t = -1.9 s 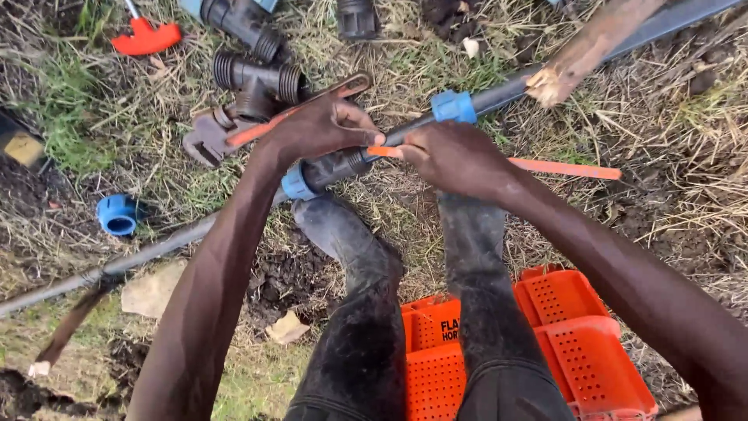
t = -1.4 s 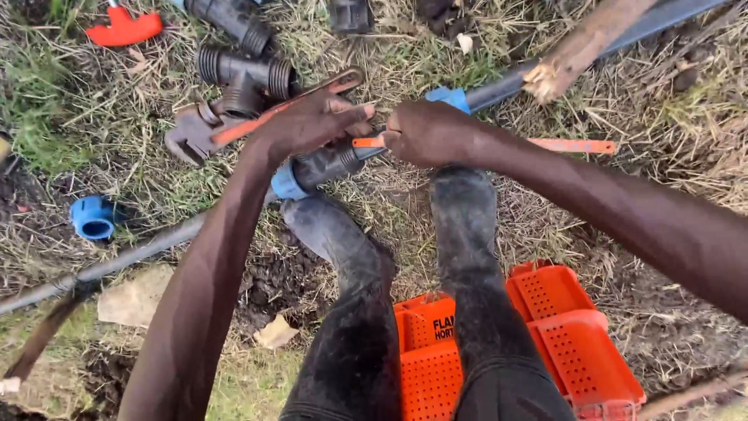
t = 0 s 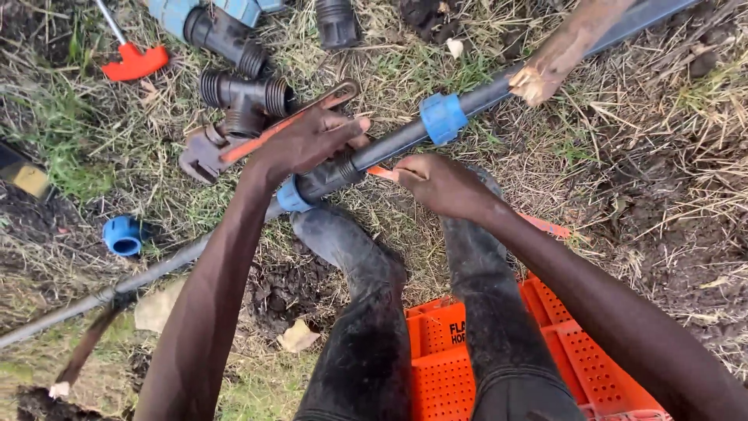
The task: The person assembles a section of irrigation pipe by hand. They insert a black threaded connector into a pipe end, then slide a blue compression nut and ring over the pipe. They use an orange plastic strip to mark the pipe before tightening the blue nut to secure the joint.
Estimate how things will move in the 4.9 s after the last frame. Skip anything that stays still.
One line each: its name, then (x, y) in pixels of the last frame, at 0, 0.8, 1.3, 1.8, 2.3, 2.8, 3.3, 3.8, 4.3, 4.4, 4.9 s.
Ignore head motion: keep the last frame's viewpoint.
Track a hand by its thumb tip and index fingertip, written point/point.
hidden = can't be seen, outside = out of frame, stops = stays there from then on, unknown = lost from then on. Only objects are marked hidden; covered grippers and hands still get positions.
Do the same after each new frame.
orange plastic strip: (467, 201) (461, 193) (490, 161) (490, 147) (490, 142) (482, 151) (485, 152) (482, 154) (479, 117) (478, 110) (474, 66)
black threaded tee connector: (326, 178) (332, 180) (328, 181) (326, 181) (328, 181) (325, 175) (324, 180) (328, 177) (323, 182) (329, 163) (332, 166)
left hand: (369, 124)/(353, 122) (386, 151)/(376, 152) (377, 162)/(375, 151) (381, 161)/(376, 149) (379, 161)/(375, 153) (377, 158)/(375, 147) (380, 162)/(377, 153) (384, 157)/(381, 152) (353, 172)/(357, 148) (348, 192)/(349, 143) (343, 190)/(349, 150)
right hand: (406, 179)/(401, 176) (395, 174)/(394, 177) (422, 171)/(400, 168) (423, 165)/(404, 171) (419, 169)/(402, 171) (416, 167)/(394, 170) (415, 164)/(396, 165) (414, 165)/(394, 166) (415, 148)/(407, 153) (405, 140)/(400, 147) (387, 126)/(404, 137)

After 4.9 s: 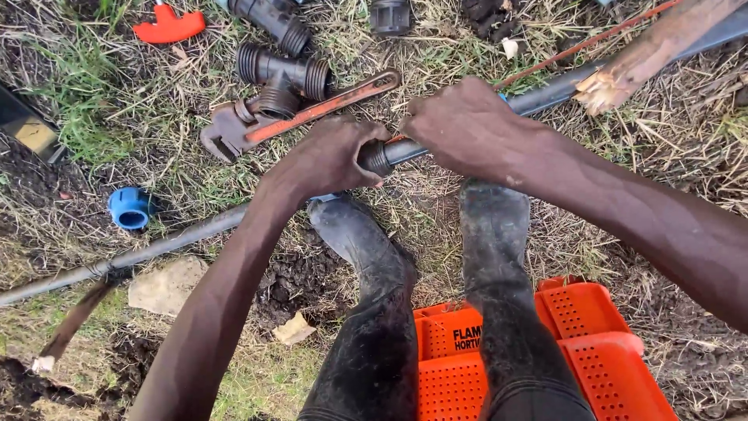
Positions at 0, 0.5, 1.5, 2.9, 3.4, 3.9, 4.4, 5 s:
orange plastic strip: (528, 71) (524, 69) hidden (500, 206) (560, 212) (506, 185) stops
blue compression nut: (490, 115) (490, 115) (490, 115) (490, 115) (490, 115) (481, 114) (475, 124) (427, 150)
black threaded tee connector: (368, 159) (371, 160) (374, 157) (381, 153) (369, 159) (352, 159) (353, 168) (351, 177)
left hand: (377, 184)/(387, 144) (380, 189)/(386, 126) (380, 186)/(392, 143) (383, 181)/(404, 146) (374, 187)/(380, 136) (352, 178)/(323, 136) (342, 191)/(315, 131) (340, 201)/(319, 146)
right hand: (429, 123)/(445, 136) (435, 123)/(438, 134) (453, 132)/(456, 139) (432, 173)/(429, 169) (496, 196)/(484, 187) (504, 137)/(486, 105) (484, 138)/(469, 101) (449, 162)/(418, 136)

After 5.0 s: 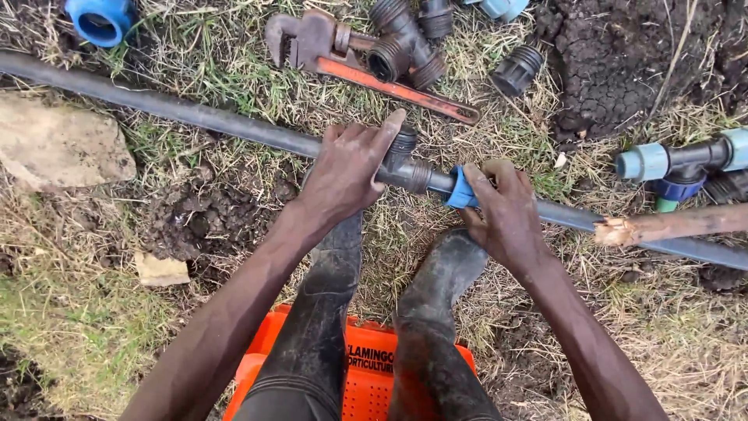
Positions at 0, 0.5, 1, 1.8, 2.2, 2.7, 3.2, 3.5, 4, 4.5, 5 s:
blue compression nut: (464, 187) (451, 186) (437, 181) (440, 182) (433, 187) (436, 185) (433, 181) (439, 180) (429, 191) (424, 186) (424, 195)
right hand: (467, 207)/(466, 172) (455, 209)/(447, 166) (438, 203)/(430, 157) (421, 196)/(416, 174) (413, 207)/(427, 162) (413, 215)/(426, 161) (411, 191)/(425, 159) (417, 211)/(425, 159) (417, 208)/(435, 165) (423, 201)/(422, 158) (420, 210)/(428, 167)

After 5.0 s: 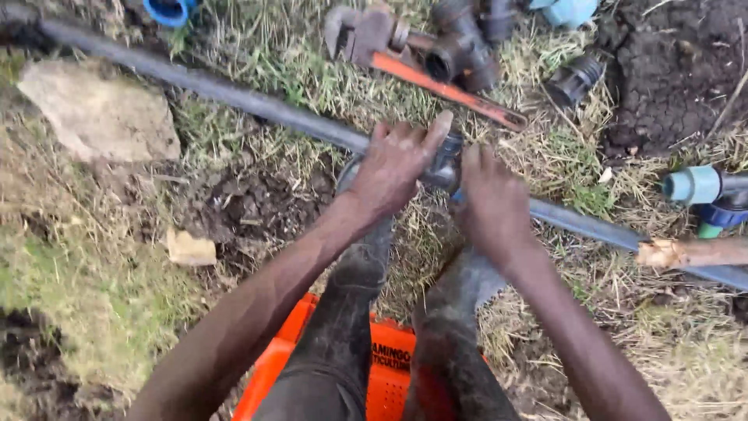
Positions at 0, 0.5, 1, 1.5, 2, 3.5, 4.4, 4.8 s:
blue compression nut: (460, 191) (460, 184) (461, 188) (464, 179) (466, 172) (455, 179) (452, 173) (451, 174)
black threaded tee connector: (443, 167) (442, 163) (441, 168) (443, 159) (443, 157) (440, 160) (436, 150) (433, 154)
left hand: (404, 162)/(441, 130) (423, 162)/(442, 117) (407, 159)/(436, 132) (405, 160)/(440, 123) (401, 154)/(447, 122) (410, 161)/(444, 123) stops
right hand: (459, 206)/(470, 162) (454, 201)/(467, 145) (446, 207)/(461, 156) (450, 206)/(465, 151) (447, 205)/(462, 153) (457, 205)/(456, 163) (467, 182)/(460, 149) (460, 190)/(457, 148)

